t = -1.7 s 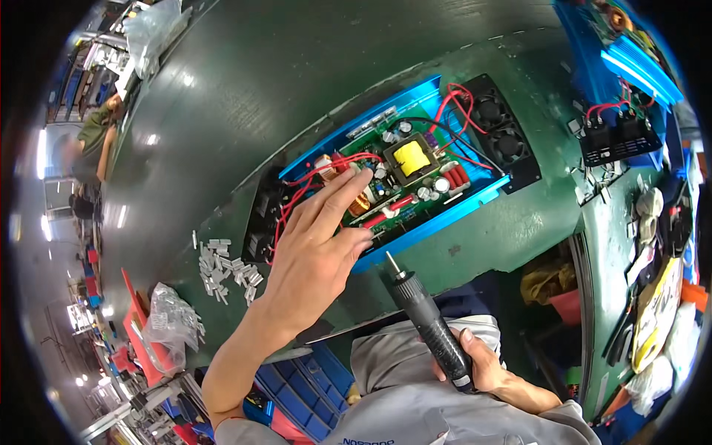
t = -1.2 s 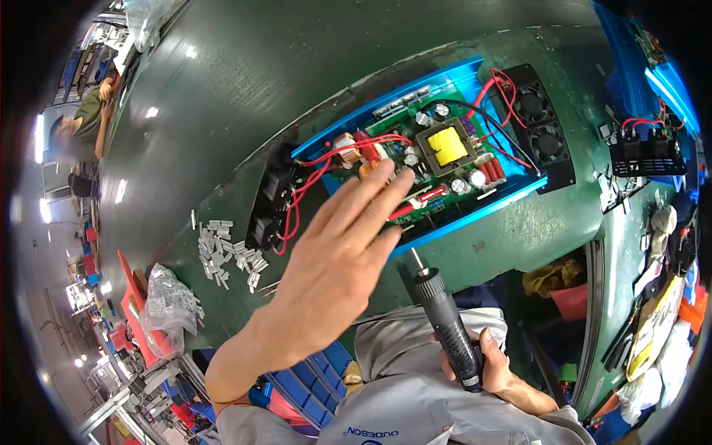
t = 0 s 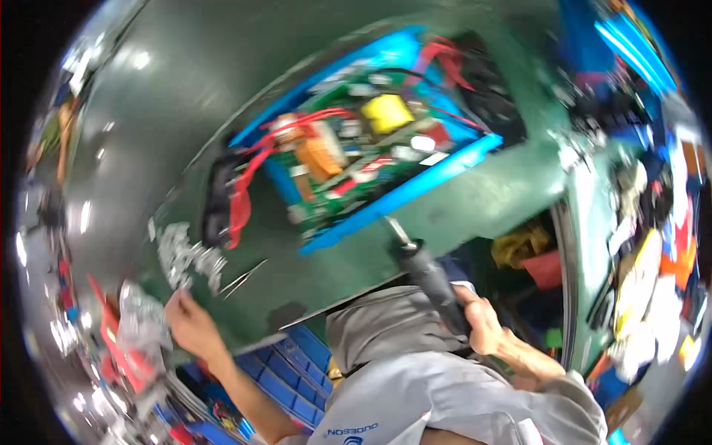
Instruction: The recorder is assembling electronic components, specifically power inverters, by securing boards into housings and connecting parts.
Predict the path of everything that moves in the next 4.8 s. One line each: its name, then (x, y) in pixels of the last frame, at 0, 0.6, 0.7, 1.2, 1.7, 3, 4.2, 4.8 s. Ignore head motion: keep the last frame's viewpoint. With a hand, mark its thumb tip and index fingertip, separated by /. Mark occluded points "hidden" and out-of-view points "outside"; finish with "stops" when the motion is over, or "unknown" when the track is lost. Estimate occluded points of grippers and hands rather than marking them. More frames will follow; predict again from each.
black electric screwdriver: (434, 286) (428, 269) (429, 268) (433, 271) (453, 280) (485, 257) (417, 275) (420, 275)
small metal clamp plate: hidden (323, 182) (347, 156) hidden hidden hidden hidden hidden
left hand: (179, 293)/(175, 293) (308, 156)/(303, 143) (331, 154)/(325, 136) (373, 161)/(377, 150) (383, 186)/(389, 176) (187, 251)/(177, 239) (165, 262)/(160, 249) (325, 202)/(323, 192)
right hand: (468, 304)/(438, 293) (475, 293)/(446, 276) (476, 294)/(447, 276) (482, 273)/(438, 287) (495, 274)/(438, 298) (513, 271)/(473, 262) (455, 296)/(431, 280) (463, 282)/(422, 299)

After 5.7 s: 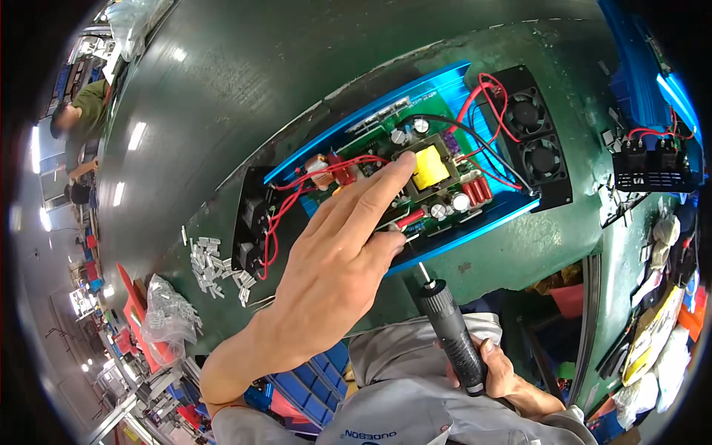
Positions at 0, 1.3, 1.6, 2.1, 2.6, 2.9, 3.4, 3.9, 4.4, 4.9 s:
blue inverter with grey fan panel: hidden hidden hidden outside outside outside (387, 106) (426, 123) (394, 202) (392, 218)
black electric screwdriver: (452, 334) (558, 188) (571, 132) stops
left hand: (390, 251)/(388, 240) (380, 76)/(379, 63) (425, 147)/(433, 135) (418, 120)/(421, 108) (425, 129)/(431, 121) (322, 105)/(322, 82) (303, 138)/(304, 96) (356, 158)/(329, 126) (394, 290)/(355, 295) (269, 318)/(253, 312)
right hand: (486, 340)/(440, 354) (549, 244)/(573, 204) (511, 64)/(504, 27) outside outside outside (544, 234)/(523, 226) (560, 224)/(545, 209) (545, 192)/(551, 151) (450, 283)/(432, 274)

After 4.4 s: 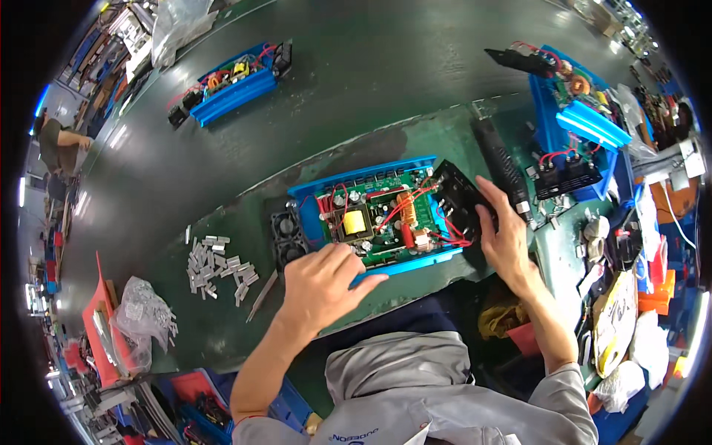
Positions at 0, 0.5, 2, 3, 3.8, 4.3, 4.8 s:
blue inverter with grey fan panel: (376, 218) (371, 237) (354, 219) stops
black electric screwdriver: (501, 161) (501, 161) (501, 161) (501, 161) (500, 182) (410, 324) (401, 325)
metal tweezers: (263, 295) (261, 299) (259, 302) (302, 293) (307, 269) (299, 258) (293, 266)
small metal clamp plate: hidden hidden hidden (354, 289) (363, 257) hidden hidden
left hand: (376, 278)/(350, 275) (261, 316)/(248, 305) (261, 310)/(257, 310) (311, 293)/(305, 285) (327, 264)/(325, 260) (326, 253)/(320, 244) (317, 261)/(309, 250)
right hand: (479, 209)/(479, 179) (417, 275)/(405, 261) (220, 263)/(214, 262) (375, 287)/(366, 273) (495, 215)/(522, 192) (416, 367)/(418, 335) (411, 366)/(412, 329)

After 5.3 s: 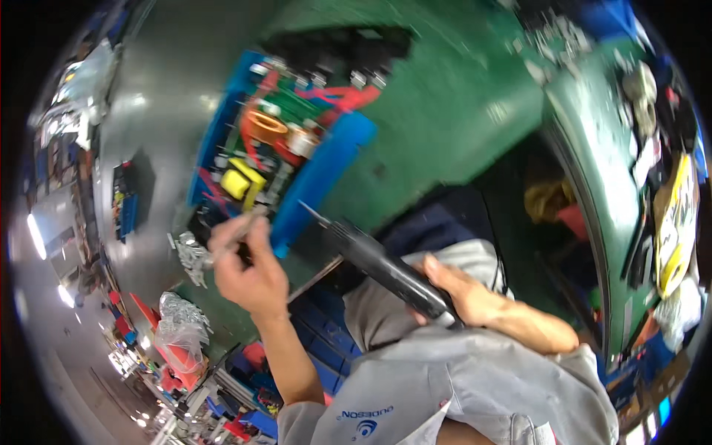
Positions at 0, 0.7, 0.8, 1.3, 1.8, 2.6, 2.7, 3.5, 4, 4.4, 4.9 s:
black electric screwdriver: (387, 270) (413, 266) (414, 268) (395, 271) (392, 278) (407, 269) (407, 270) (467, 237) (498, 52) (436, 22) (436, 22)
metal tweezers: (236, 235) (273, 247) (274, 249) (270, 254) (249, 261) (284, 274) (298, 259) (253, 279) (237, 286) (272, 301) (266, 272)
small metal clamp plate: hidden hidden hidden hidden hidden hidden hidden hidden (232, 261) (255, 268) (309, 228)
left hand: (251, 222)/(244, 222) (285, 227)/(267, 223) (287, 228)/(269, 223) (289, 237)/(268, 231) (261, 251)/(254, 244) (296, 254)/(272, 243) (304, 244)/(283, 227) (299, 229)/(276, 207) (237, 279)/(227, 278) (256, 283)/(247, 280) (249, 245)/(278, 233)
right hand: (427, 259)/(399, 295) (464, 252)/(420, 308) (466, 251)/(419, 310) (430, 317)/(409, 306) (415, 322)/(405, 308) (428, 314)/(418, 301) (436, 292)/(417, 301) (507, 246)/(469, 250) (515, 72)/(525, 42) (313, 253)/(296, 239) (340, 215)/(337, 205)

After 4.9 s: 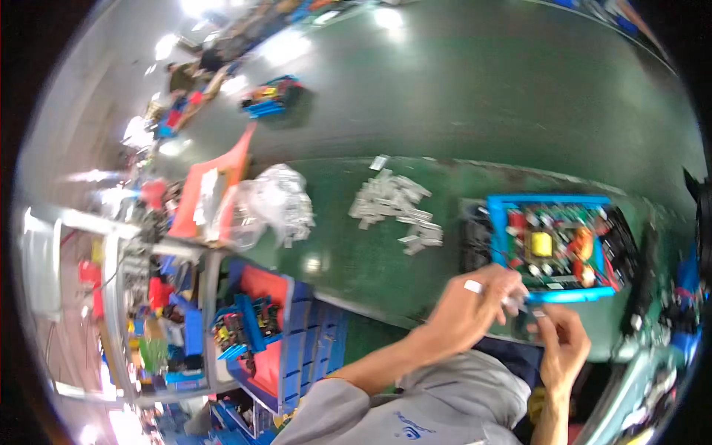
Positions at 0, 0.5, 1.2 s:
black electric screwdriver: (641, 284) (641, 284) (615, 327)
metal tweezers: (489, 307) (510, 287) (492, 293)
small metal clamp plate: (532, 311) (545, 308) (528, 282)
left hand: (509, 286)/(515, 294) (516, 296)/(513, 283) (500, 288)/(505, 282)
right hand: (541, 319)/(542, 312) (549, 314)/(547, 301) (591, 364)/(615, 349)

